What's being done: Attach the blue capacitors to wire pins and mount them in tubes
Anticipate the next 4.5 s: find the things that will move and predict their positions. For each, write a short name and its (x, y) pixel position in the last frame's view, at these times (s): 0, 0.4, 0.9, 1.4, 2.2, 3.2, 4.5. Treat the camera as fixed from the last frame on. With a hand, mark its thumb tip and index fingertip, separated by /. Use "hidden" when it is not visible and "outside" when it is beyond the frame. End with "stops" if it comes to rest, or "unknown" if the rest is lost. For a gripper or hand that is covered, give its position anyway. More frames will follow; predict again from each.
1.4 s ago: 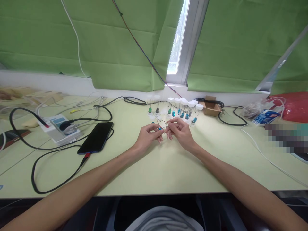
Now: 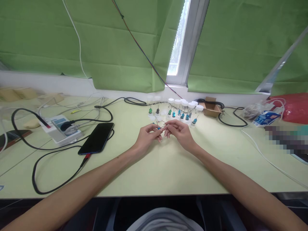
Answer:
right hand: (169, 126)/(166, 125) (169, 125)/(170, 131) (171, 123)/(171, 125) (169, 124)/(171, 129) (168, 126)/(167, 127) stops

